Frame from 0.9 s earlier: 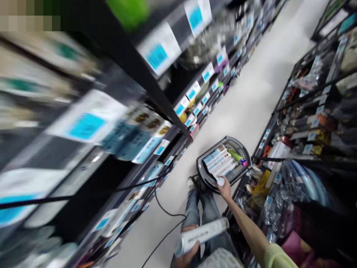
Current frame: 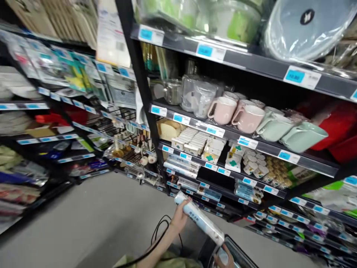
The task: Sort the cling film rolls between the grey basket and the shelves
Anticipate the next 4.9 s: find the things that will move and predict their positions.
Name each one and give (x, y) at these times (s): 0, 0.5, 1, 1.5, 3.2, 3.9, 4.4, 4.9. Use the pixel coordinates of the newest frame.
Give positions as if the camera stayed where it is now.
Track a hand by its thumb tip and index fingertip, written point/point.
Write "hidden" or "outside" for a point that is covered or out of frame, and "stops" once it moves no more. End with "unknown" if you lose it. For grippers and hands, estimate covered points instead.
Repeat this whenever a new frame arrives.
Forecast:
blue and white cling film roll: (200, 218) (178, 207) (167, 202) (162, 199) hidden (176, 169) stops
blue and white cling film roll: (215, 258) (193, 249) (170, 259) (167, 254) outside (192, 256) (186, 251) (193, 239)
left hand: (190, 200)/(187, 197) (162, 186)/(162, 187) (145, 187)/(148, 185) (140, 183)/(143, 181) unknown
right hand: (214, 254)/(217, 243) (193, 228)/(205, 214) (187, 230)/(194, 220) (184, 224)/(194, 213) (204, 253)/(210, 254) outside (231, 259)/(224, 248) (212, 239)/(218, 242)

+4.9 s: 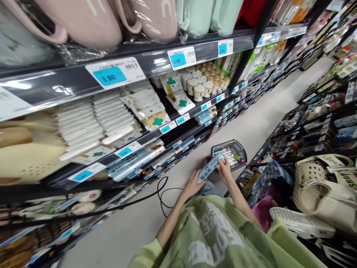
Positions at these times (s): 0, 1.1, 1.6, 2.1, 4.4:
blue and white cling film roll: (209, 170) (187, 137) hidden hidden hidden
left hand: (204, 181)/(203, 171) (188, 135)/(188, 135) unknown
right hand: (218, 158)/(220, 154) (226, 163)/(225, 162) (238, 159)/(236, 160) (240, 157)/(238, 158) unknown

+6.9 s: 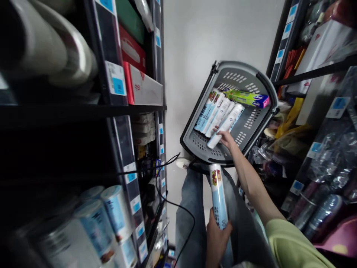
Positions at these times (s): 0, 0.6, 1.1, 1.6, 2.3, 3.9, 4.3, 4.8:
blue and white cling film roll: (219, 205) (237, 230) (218, 260) outside outside outside outside (219, 253)
blue and white cling film roll: (225, 126) outside hidden hidden hidden hidden hidden hidden
left hand: (227, 221)/(220, 209) outside outside unknown
right hand: (216, 129)/(218, 124) outside/(324, 244) unknown

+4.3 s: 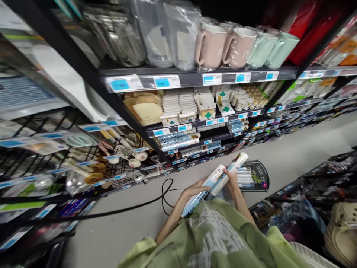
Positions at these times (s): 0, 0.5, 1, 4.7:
blue and white cling film roll: (204, 190) (214, 187) (206, 153) (186, 143)
blue and white cling film roll: (228, 175) (241, 179) (243, 188) hidden
left hand: (212, 189)/(214, 182) (210, 195)/(213, 184) (203, 155)/(206, 149) (194, 137)/(196, 136)
right hand: (224, 169)/(228, 168) (234, 173)/(239, 175) (237, 181)/(240, 184) unknown

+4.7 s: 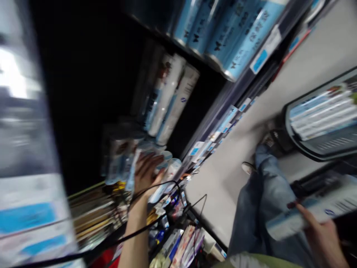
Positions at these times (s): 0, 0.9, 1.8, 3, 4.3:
blue and white cling film roll: hidden (325, 178) (192, 122) (184, 114) hidden
left hand: (161, 169)/(164, 162) (299, 210)/(286, 171) (186, 134)/(178, 122) (186, 128)/(176, 119) (319, 178)/(326, 174)

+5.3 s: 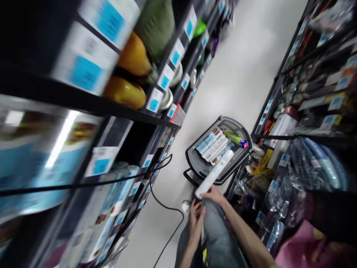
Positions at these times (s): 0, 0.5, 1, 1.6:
blue and white cling film roll: (215, 173) outside hidden hidden
left hand: (203, 206)/(196, 200) outside unknown
right hand: (200, 194)/(202, 189) outside unknown

